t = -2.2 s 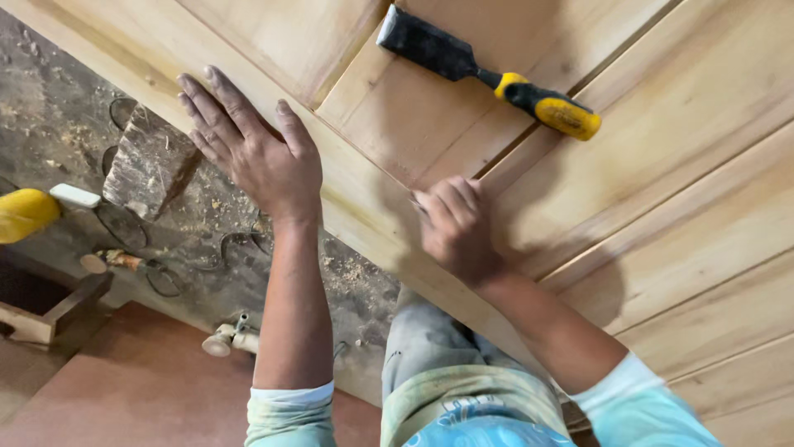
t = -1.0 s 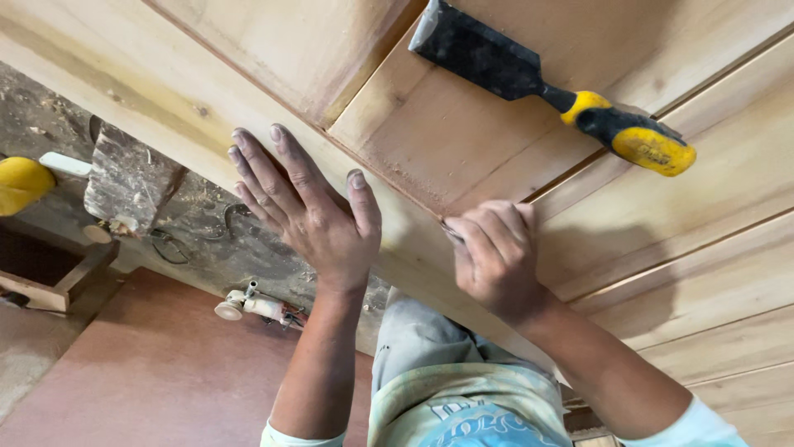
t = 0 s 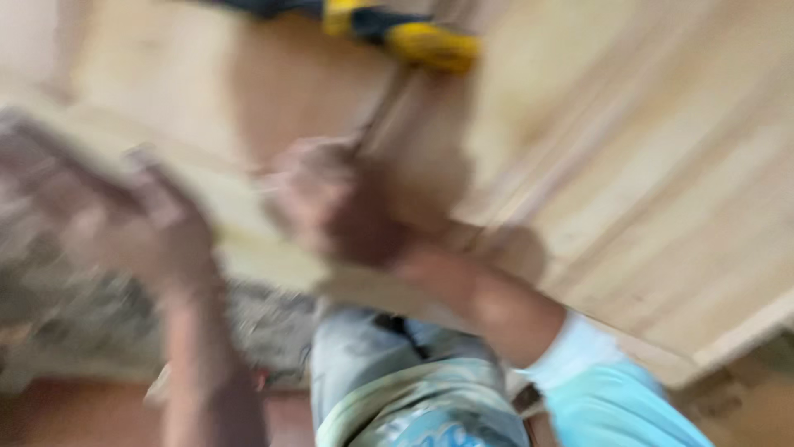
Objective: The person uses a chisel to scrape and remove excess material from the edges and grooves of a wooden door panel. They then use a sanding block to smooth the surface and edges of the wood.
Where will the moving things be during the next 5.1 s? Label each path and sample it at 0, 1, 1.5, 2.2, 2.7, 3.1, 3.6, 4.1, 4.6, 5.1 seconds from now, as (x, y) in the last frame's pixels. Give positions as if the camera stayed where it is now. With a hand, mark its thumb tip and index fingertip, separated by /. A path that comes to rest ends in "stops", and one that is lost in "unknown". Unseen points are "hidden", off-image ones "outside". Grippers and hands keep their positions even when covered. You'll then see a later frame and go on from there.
chisel with yellow and black handle: (320, 10) (320, 10) (320, 10) (320, 10) (475, 92) (484, 250) (470, 255) stops
dark red sandpaper piece: hidden (262, 174) (277, 182) (389, 153) (476, 130) stops
left hand: (126, 133)/outside (111, 127)/(3, 74) (100, 145)/outside (383, 268)/(367, 235) (505, 330)/(508, 297) (503, 287)/(516, 254) (481, 279)/(481, 257) (481, 277)/(480, 254) (481, 276)/(479, 252) (477, 277)/(474, 257)
right hand: (314, 189)/(310, 183) (285, 183)/(268, 162) (308, 203)/(301, 187) (400, 123)/(411, 42) (485, 144)/(500, 113) (498, 283)/(498, 262) (488, 287)/(492, 267) (488, 283)/(488, 260) stops

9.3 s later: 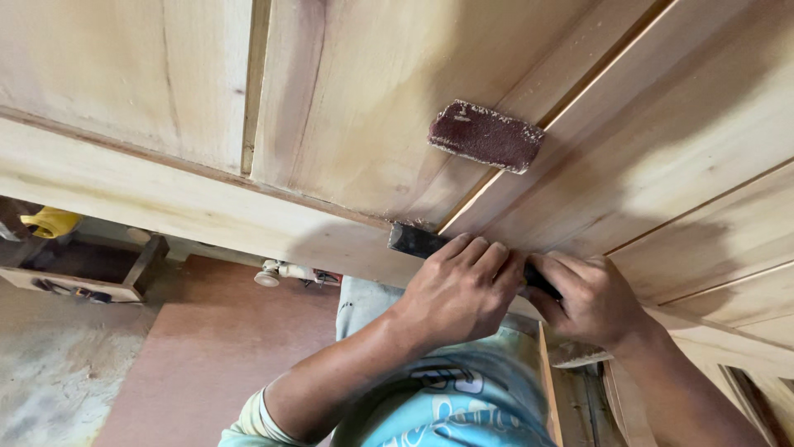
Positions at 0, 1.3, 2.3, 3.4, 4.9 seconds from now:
chisel with yellow and black handle: (491, 263) (497, 260) (458, 249) (496, 259) (463, 248)
left hand: (516, 290)/(520, 255) (515, 293)/(523, 252) (478, 275)/(482, 246) (513, 281)/(513, 253) (471, 275)/(474, 251)
right hand: (531, 291)/(535, 269) (541, 286)/(545, 269) (501, 280)/(503, 253) (533, 283)/(533, 255) (501, 276)/(500, 248)

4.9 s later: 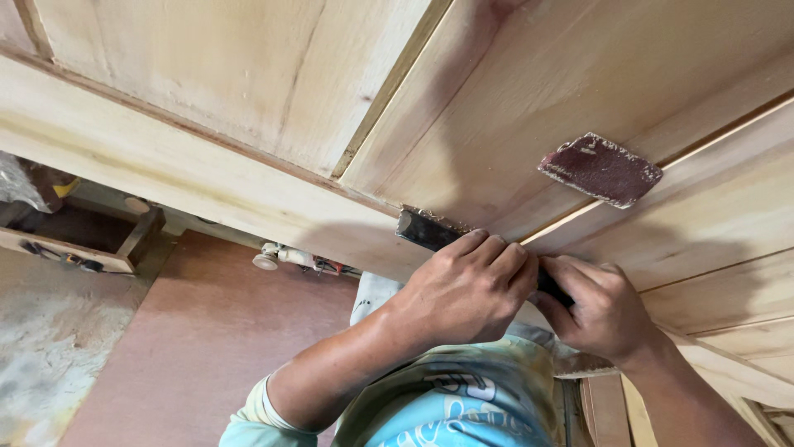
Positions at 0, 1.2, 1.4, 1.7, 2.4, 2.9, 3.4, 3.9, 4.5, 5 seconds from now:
chisel with yellow and black handle: (502, 261) (485, 254) (498, 261) (500, 260) (499, 261) (485, 254) (494, 254) (498, 256) (490, 251) (497, 251)
left hand: (514, 291)/(517, 267) (502, 285)/(504, 257) (512, 288)/(513, 260) (514, 286)/(515, 259) (509, 287)/(513, 258) (507, 286)/(508, 256) (513, 283)/(514, 253) (513, 284)/(515, 258) (513, 282)/(514, 251) (516, 280)/(516, 249)

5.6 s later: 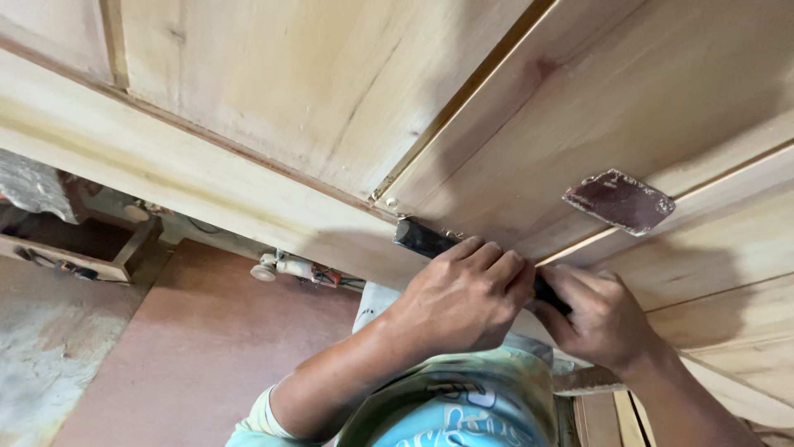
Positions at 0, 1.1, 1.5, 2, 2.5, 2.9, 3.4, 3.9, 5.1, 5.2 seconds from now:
chisel with yellow and black handle: (499, 269) (494, 263) (497, 268) (485, 267) (486, 261) (504, 259) (542, 262) (539, 255) (592, 228) (564, 235)
left hand: (515, 296)/(517, 271) (503, 296)/(504, 273) (503, 296)/(508, 268) (498, 295)/(502, 268) (492, 289)/(499, 266) (460, 281)/(472, 263) (393, 219)/(370, 205) (252, 158)/(256, 161) (129, 113)/(6, 90) (122, 92)/outside
right hand: (533, 300)/(537, 275) (522, 295)/(527, 270) (517, 295)/(523, 269) (511, 293)/(516, 268) (508, 288)/(512, 259) (532, 291)/(540, 261) (573, 286)/(584, 259) (565, 283)/(575, 252) (737, 269)/(659, 189) (704, 296)/(582, 188)

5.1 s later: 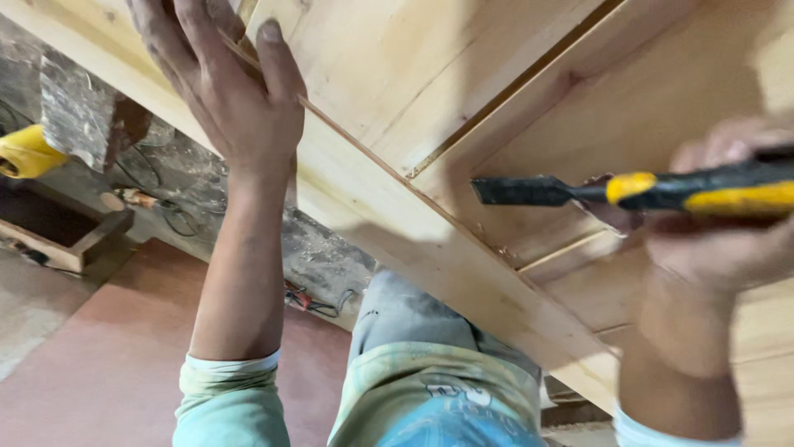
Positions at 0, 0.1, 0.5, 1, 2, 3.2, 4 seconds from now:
chisel with yellow and black handle: (620, 191) (614, 174) (523, 143) (502, 151) (464, 172) (516, 147) (355, 244)
left hand: (260, 40)/outside (256, 23)/outside (264, 8)/outside outside outside outside (278, 13)/outside
right hand: (731, 209)/(671, 167) (721, 199)/(627, 146) (632, 204)/(537, 116) (611, 208)/(518, 121) (500, 253)/(462, 145) (617, 208)/(522, 120) (313, 270)/(314, 253)

